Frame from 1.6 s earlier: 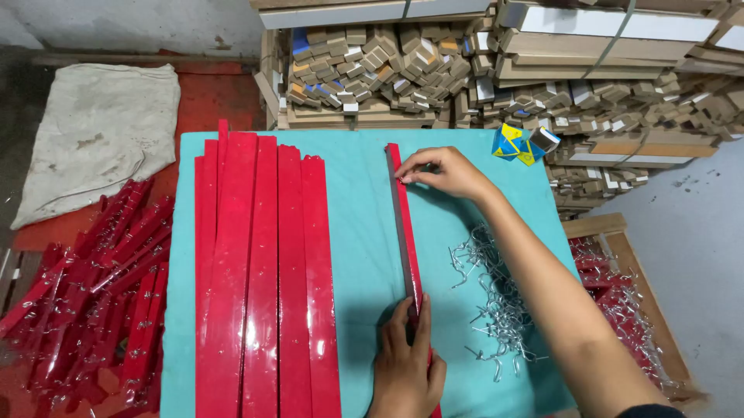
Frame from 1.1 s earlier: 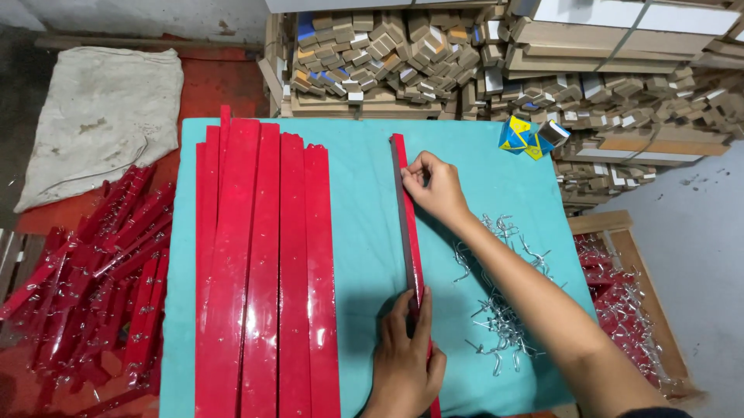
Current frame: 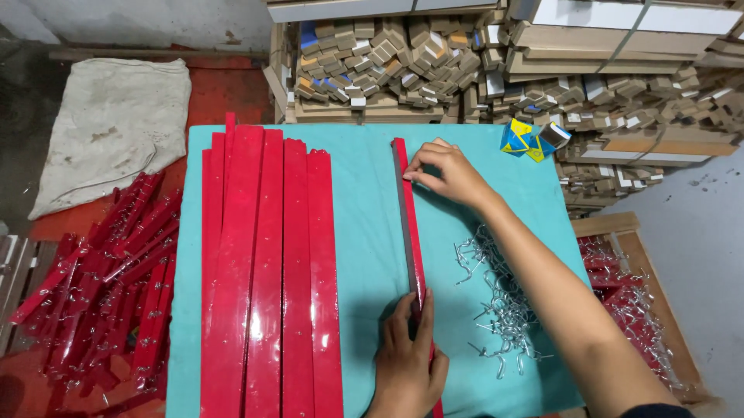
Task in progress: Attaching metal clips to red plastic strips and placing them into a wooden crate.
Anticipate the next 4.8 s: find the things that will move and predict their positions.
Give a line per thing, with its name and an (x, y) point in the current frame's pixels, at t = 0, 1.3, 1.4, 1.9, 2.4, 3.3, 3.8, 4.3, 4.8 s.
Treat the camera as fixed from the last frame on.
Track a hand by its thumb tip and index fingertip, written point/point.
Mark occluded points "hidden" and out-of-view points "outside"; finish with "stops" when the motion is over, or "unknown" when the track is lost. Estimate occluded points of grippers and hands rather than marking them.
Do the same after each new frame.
red plastic strip: (416, 275) (415, 276) (416, 276) (415, 275) (414, 274) (417, 252) stops
small metal screw eye: (406, 176) (402, 173) (404, 174) (402, 173) (403, 174) (408, 160) hidden hidden hidden
left hand: (436, 350)/(429, 294) (436, 350)/(428, 293) (435, 351)/(428, 293) (434, 351)/(427, 294) (435, 350)/(428, 294) (438, 356)/(421, 307) (436, 350)/(423, 301) (443, 368)/(419, 309) (444, 374)/(419, 315)
right hand: (406, 177)/(413, 177) (407, 177)/(403, 172) (407, 176)/(403, 173) (401, 176)/(412, 179) (402, 176)/(408, 172) (408, 160)/(420, 166) (473, 250)/(467, 244) (467, 247)/(469, 247) (431, 328)/(425, 318)

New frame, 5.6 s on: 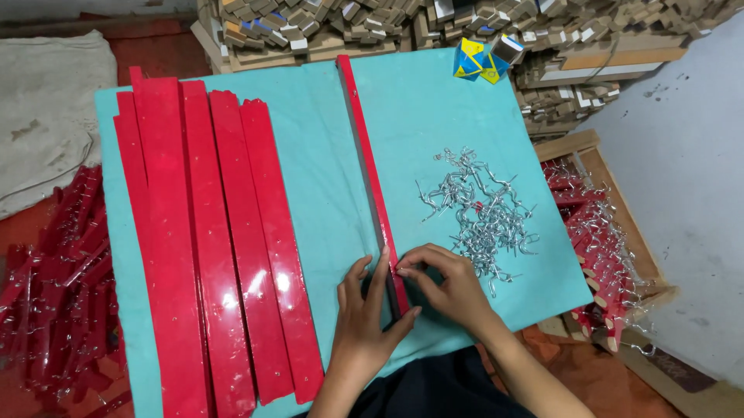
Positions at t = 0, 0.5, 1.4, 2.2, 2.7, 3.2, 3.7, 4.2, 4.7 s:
right hand: (402, 271)/(399, 268) (399, 280)/(406, 288) (391, 272)/(407, 279) (393, 277)/(407, 282) (400, 276)/(390, 275) (391, 275)/(408, 284) (390, 276)/(410, 276) (407, 276)/(394, 275) (390, 274)/(407, 280)

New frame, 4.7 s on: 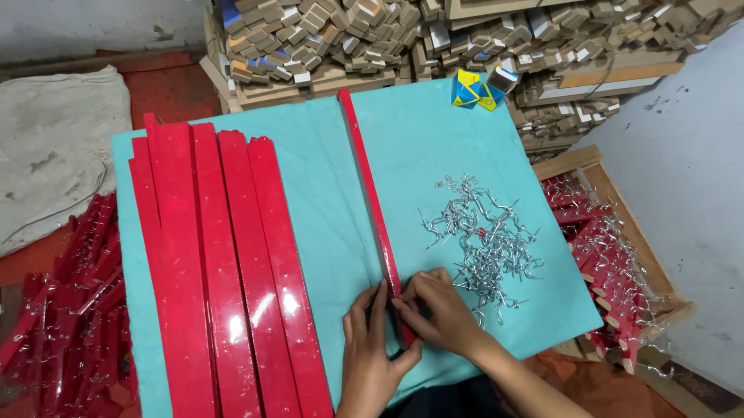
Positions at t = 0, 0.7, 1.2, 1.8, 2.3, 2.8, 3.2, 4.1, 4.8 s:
red plastic strip: (377, 218) (376, 217) (375, 215) (360, 224) (357, 223) (357, 224) (357, 224) (360, 229) (359, 230)
metal hook clip: hidden hidden hidden (438, 247) (410, 322) hidden hidden hidden (402, 349)
left hand: (416, 342)/(385, 285) (418, 339)/(385, 283) (414, 339)/(385, 285) (404, 348)/(358, 285) (408, 360)/(365, 291) (405, 358)/(368, 291) (401, 355)/(362, 290) (398, 358)/(351, 286) (407, 360)/(361, 290)
right hand: (395, 302)/(412, 309) (394, 300)/(409, 302) (388, 295)/(397, 305) (433, 259)/(445, 253) (404, 328)/(404, 334) (393, 355)/(393, 350) (391, 361)/(387, 356) (402, 348)/(401, 347) (418, 264)/(428, 244)

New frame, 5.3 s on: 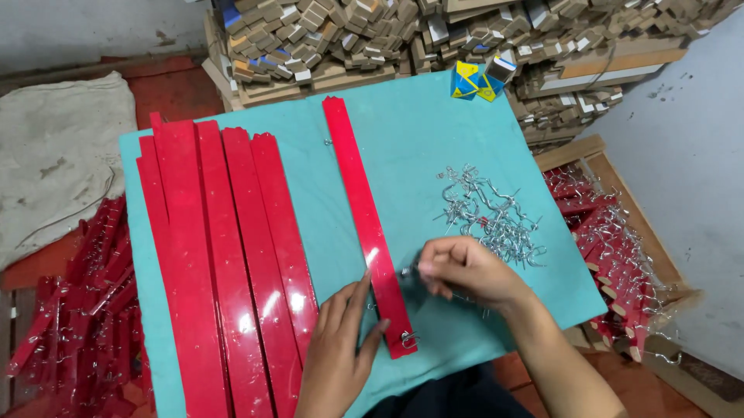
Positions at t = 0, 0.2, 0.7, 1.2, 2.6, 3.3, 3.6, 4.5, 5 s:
metal hook clip: (410, 271) (398, 300) (414, 280) (407, 255) (382, 266) (384, 280) stops
metal hook clip: hidden hidden hidden hidden hidden (452, 192) (416, 201) hidden hidden
left hand: (385, 322)/(369, 275) (388, 315)/(390, 307) (402, 308)/(393, 272) (391, 310)/(379, 269) (396, 309)/(369, 265) (401, 325)/(378, 281) (392, 325)/(376, 285) (389, 298)/(368, 246) (396, 301)/(369, 245)
right hand: (420, 268)/(427, 281) (403, 294)/(416, 307) (401, 287)/(410, 289) (394, 263)/(398, 268) (378, 273)/(382, 273) (446, 195)/(450, 196) (406, 205)/(414, 200) (369, 218)/(367, 216) (357, 226)/(353, 212)

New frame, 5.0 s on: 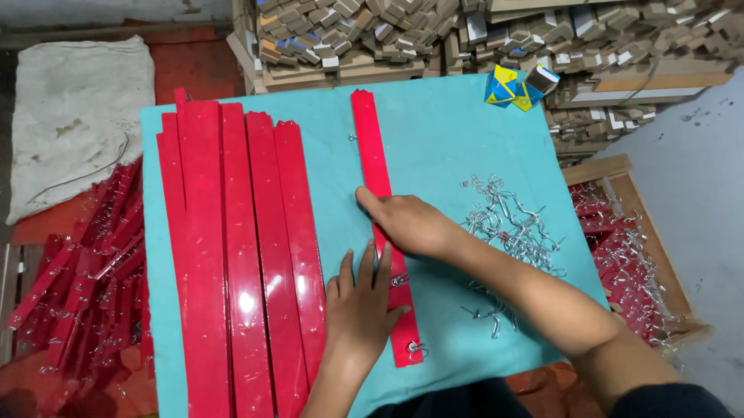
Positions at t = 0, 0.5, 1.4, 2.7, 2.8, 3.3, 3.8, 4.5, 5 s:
red plastic strip: (385, 225) (385, 226) (391, 242) stops
metal hook clip: hidden (472, 223) (444, 174) hidden hidden (387, 166) (387, 154) (386, 161) (389, 160)
left hand: (406, 307)/(385, 248) (421, 319)/(398, 250) (421, 340)/(395, 274) (387, 214)/(360, 166) (389, 216)/(362, 167) stops
right hand: (375, 227)/(373, 213) (484, 238)/(465, 222) (439, 173)/(442, 176) (384, 169)/(382, 171) (384, 173)/(382, 176) (385, 175)/(367, 156) (388, 165)/(396, 158) (383, 172)/(388, 166) (423, 186)/(445, 180)

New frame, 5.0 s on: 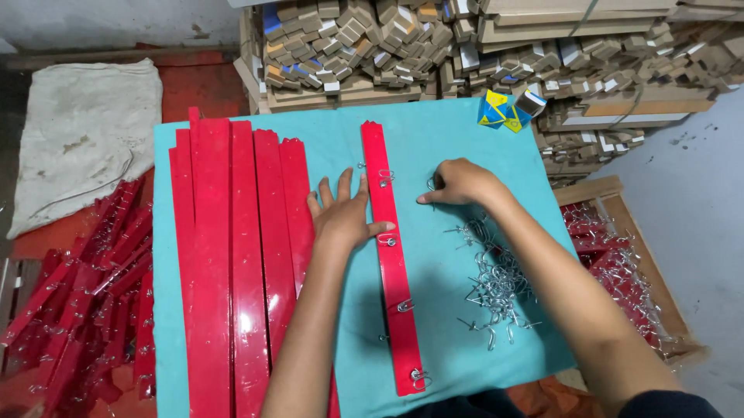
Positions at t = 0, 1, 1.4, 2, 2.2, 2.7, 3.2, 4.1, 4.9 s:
red plastic strip: (392, 255) (396, 254) (394, 253) (393, 252) (395, 251) (395, 252) (395, 254) (399, 254) (410, 263)
small metal screw eye: (360, 166) (360, 166) (360, 166) (360, 166) (360, 166) (360, 166) (360, 166) hidden (389, 160)
small metal screw eye: (382, 338) (382, 338) (382, 338) (382, 338) (382, 338) (382, 338) (382, 338) (382, 338) (393, 355)
metal hook clip: (420, 376) (420, 376) (420, 376) (420, 376) (420, 376) (420, 376) (420, 376) hidden (426, 401)
metal hook clip: (405, 307) (405, 307) (405, 307) (405, 307) (405, 307) (405, 307) (405, 307) (405, 307) (421, 331)
metal hook clip: (388, 242) (388, 242) (388, 242) (388, 242) (388, 242) (388, 242) (388, 242) (388, 242) (412, 260)
metal hook clip: (435, 182) (386, 119) (387, 120) (382, 121) (382, 122) (381, 121) (384, 121) (392, 120) hidden
left hand: (391, 230)/(364, 180) (399, 223)/(368, 155) (399, 223)/(368, 156) (399, 221)/(367, 151) (400, 223)/(368, 154) (400, 223)/(368, 153) (398, 224)/(366, 153) (403, 207)/(360, 136) (426, 178)/(396, 151)
right hand: (420, 201)/(441, 195) (386, 115)/(384, 119) (387, 113)/(384, 118) (381, 121)/(378, 117) (381, 121)/(376, 119) (381, 118)/(374, 120) (379, 132)/(381, 128) (366, 68)/(368, 119) (380, 78)/(394, 120)

